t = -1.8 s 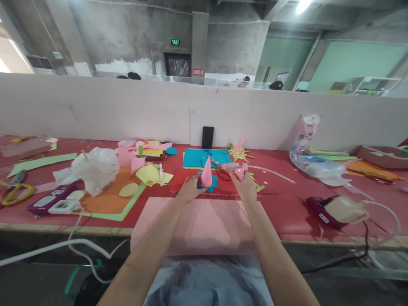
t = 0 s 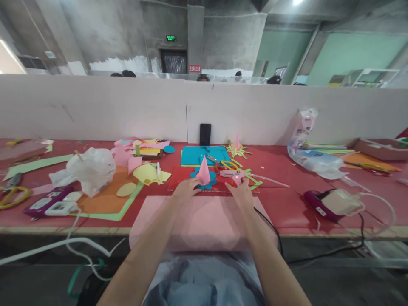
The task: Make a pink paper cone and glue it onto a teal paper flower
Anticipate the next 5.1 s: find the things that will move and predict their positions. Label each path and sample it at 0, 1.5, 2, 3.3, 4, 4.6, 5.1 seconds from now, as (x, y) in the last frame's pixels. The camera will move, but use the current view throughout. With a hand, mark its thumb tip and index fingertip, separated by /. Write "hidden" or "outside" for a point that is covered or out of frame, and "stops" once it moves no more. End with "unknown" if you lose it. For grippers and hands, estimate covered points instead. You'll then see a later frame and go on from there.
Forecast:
pink hot glue gun: (233, 175) (219, 179) (219, 179) (224, 179) (226, 178) (227, 179) (229, 178)
right hand: (228, 183)/(240, 179) (222, 187)/(225, 181) (223, 188)/(225, 181) (229, 189)/(231, 181) (231, 188)/(233, 180) (232, 188)/(234, 179) (233, 188)/(237, 180)

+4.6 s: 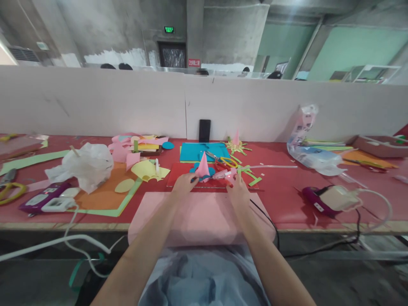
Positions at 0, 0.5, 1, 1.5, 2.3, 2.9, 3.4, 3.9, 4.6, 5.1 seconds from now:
pink hot glue gun: (226, 175) (229, 175) (236, 173) (236, 173) (236, 174) (236, 173) (232, 174) (231, 174) (232, 174) (236, 172)
left hand: (198, 178)/(200, 178) (199, 179)/(200, 179) (200, 182)/(201, 182) (201, 180)/(203, 180) (202, 183)/(207, 181) (191, 174)/(193, 166) (201, 181)/(206, 180) (204, 185)/(208, 181) (204, 185)/(209, 180) (199, 160)/(198, 155)
right hand: (231, 184)/(233, 176) (232, 184)/(236, 176) (236, 181)/(243, 177) stops

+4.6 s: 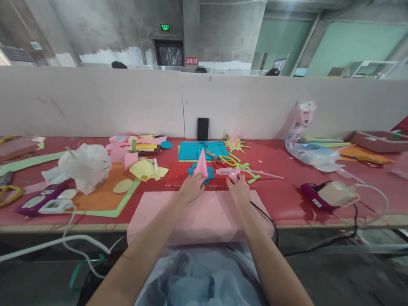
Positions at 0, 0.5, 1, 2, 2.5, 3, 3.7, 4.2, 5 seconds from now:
pink hot glue gun: (230, 173) (234, 170) (235, 169) (235, 170) (233, 167) (227, 164) (226, 165) (227, 167) (219, 173)
left hand: (203, 184)/(208, 178) (197, 159)/(196, 155) (202, 148)/(202, 147) (198, 147)/(201, 146) (197, 173)/(197, 172) (199, 183)/(197, 182) (195, 182)/(198, 181) (196, 182)/(198, 181) (194, 177)/(196, 176)
right hand: (229, 179)/(238, 176) (233, 176)/(240, 175) (233, 175)/(241, 174) (233, 176)/(241, 174) (231, 173)/(239, 171) (224, 168)/(230, 167) (223, 170)/(229, 169) (221, 173)/(232, 170) (222, 182)/(227, 174)

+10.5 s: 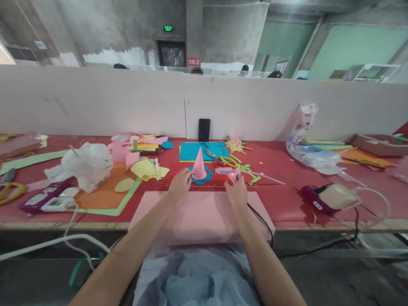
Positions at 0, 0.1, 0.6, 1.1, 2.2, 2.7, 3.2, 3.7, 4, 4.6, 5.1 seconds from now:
pink paper cone on teal paper flower: (200, 168) (199, 168) (200, 169) (199, 169) (199, 167) (202, 167) (186, 159) (196, 165) (202, 171) stops
left hand: (190, 177)/(196, 175) (190, 178)/(196, 177) (193, 181)/(199, 179) (195, 183)/(202, 178) (198, 146)/(198, 150) (200, 147)/(203, 147) (188, 139)/(191, 140) (195, 142)/(197, 142) (205, 153)/(206, 152) (203, 189)/(202, 182) (198, 181)/(199, 183)

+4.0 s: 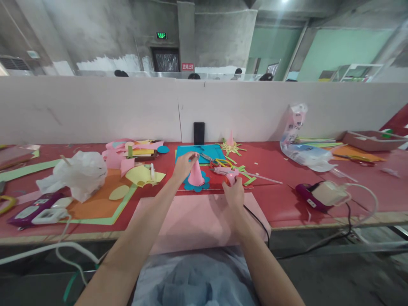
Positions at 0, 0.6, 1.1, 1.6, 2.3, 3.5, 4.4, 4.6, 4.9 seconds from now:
pink hot glue gun: (228, 173) (227, 173) (227, 173) (214, 178) (214, 179) (214, 178) (216, 178) (217, 178) (225, 175)
left hand: (198, 156)/(200, 155) (198, 192)/(198, 185) (194, 184)/(195, 186) (193, 183)/(194, 185) (193, 184)/(193, 186) (193, 184)/(194, 186) (193, 185)/(195, 185) (194, 185)/(196, 184) (197, 188)/(198, 187)
right hand: (225, 181)/(233, 176) (224, 181)/(233, 176) (224, 181)/(232, 176) (217, 187)/(221, 180) (219, 187)/(221, 179) (219, 187)/(220, 180) (223, 187)/(223, 179) (222, 186)/(224, 179) (225, 184)/(231, 176)

